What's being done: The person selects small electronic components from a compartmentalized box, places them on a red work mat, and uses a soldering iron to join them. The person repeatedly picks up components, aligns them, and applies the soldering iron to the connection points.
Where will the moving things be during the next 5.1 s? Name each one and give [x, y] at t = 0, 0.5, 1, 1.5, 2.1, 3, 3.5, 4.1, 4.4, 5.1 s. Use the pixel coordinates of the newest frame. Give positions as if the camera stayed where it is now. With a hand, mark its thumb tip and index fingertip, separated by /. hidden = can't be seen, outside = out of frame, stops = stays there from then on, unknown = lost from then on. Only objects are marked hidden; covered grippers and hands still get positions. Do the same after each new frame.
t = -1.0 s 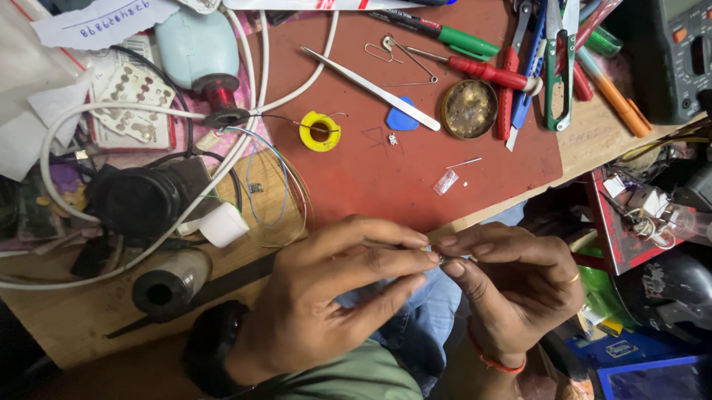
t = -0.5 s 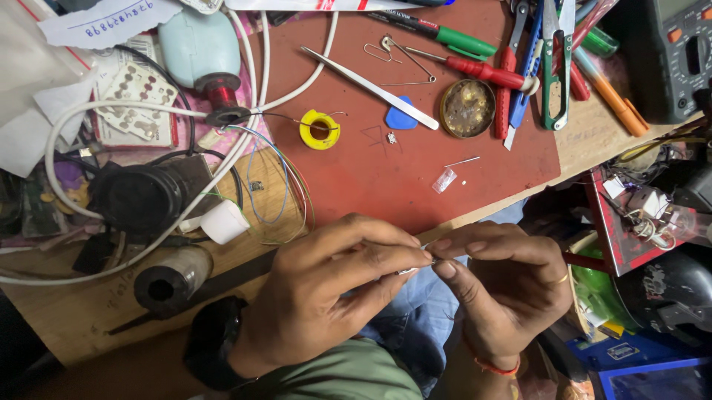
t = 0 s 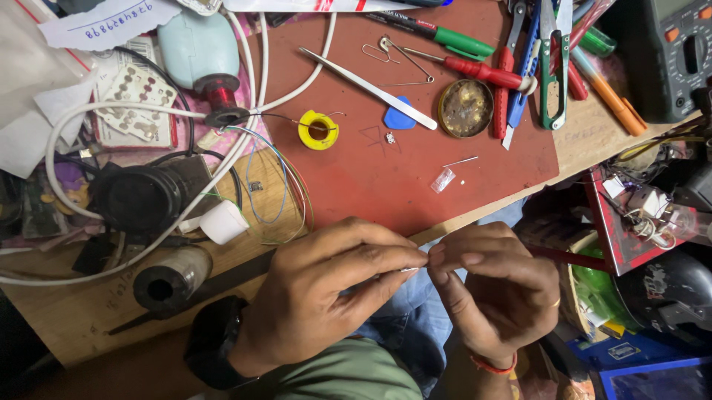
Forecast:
small circuit board with metal connector: [414, 268] [415, 267] [416, 264] [414, 249] [407, 223] [404, 203] [403, 200] [400, 205] [391, 213] [387, 215]
left hand: [406, 272]/[418, 255] [407, 270]/[419, 252] [408, 271]/[420, 254] [400, 255]/[409, 239] [399, 259]/[424, 221] [379, 248]/[392, 210] [377, 254]/[383, 221] [372, 254]/[384, 212] [374, 254]/[392, 220] [365, 251]/[390, 223]
right hand: [437, 266]/[479, 255] [436, 267]/[515, 236] [438, 268]/[525, 233] [432, 252]/[488, 213] [437, 231]/[480, 196] [429, 215]/[457, 180] [430, 209]/[455, 178] [424, 220]/[447, 193] [423, 223]/[445, 193] outside

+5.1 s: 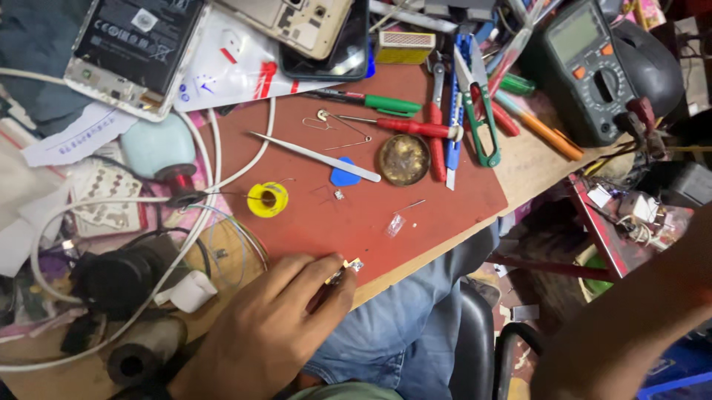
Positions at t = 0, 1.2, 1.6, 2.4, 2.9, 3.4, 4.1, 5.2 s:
small circuit board with metal connector: [346, 268] [352, 261] [353, 258] [351, 253] [352, 254] [352, 254] [353, 256] [360, 252]
orange and yellow soldering iron: hidden [575, 175] [560, 164] [439, 166] [438, 165] [440, 164] [510, 174] [568, 150]
right hand: [691, 182]/outside [661, 204]/[623, 177] [642, 188]/[607, 163] [491, 176]/[521, 144] [493, 175]/[521, 143] [495, 173]/[520, 144] [589, 180]/[599, 142] [627, 152]/[586, 164]

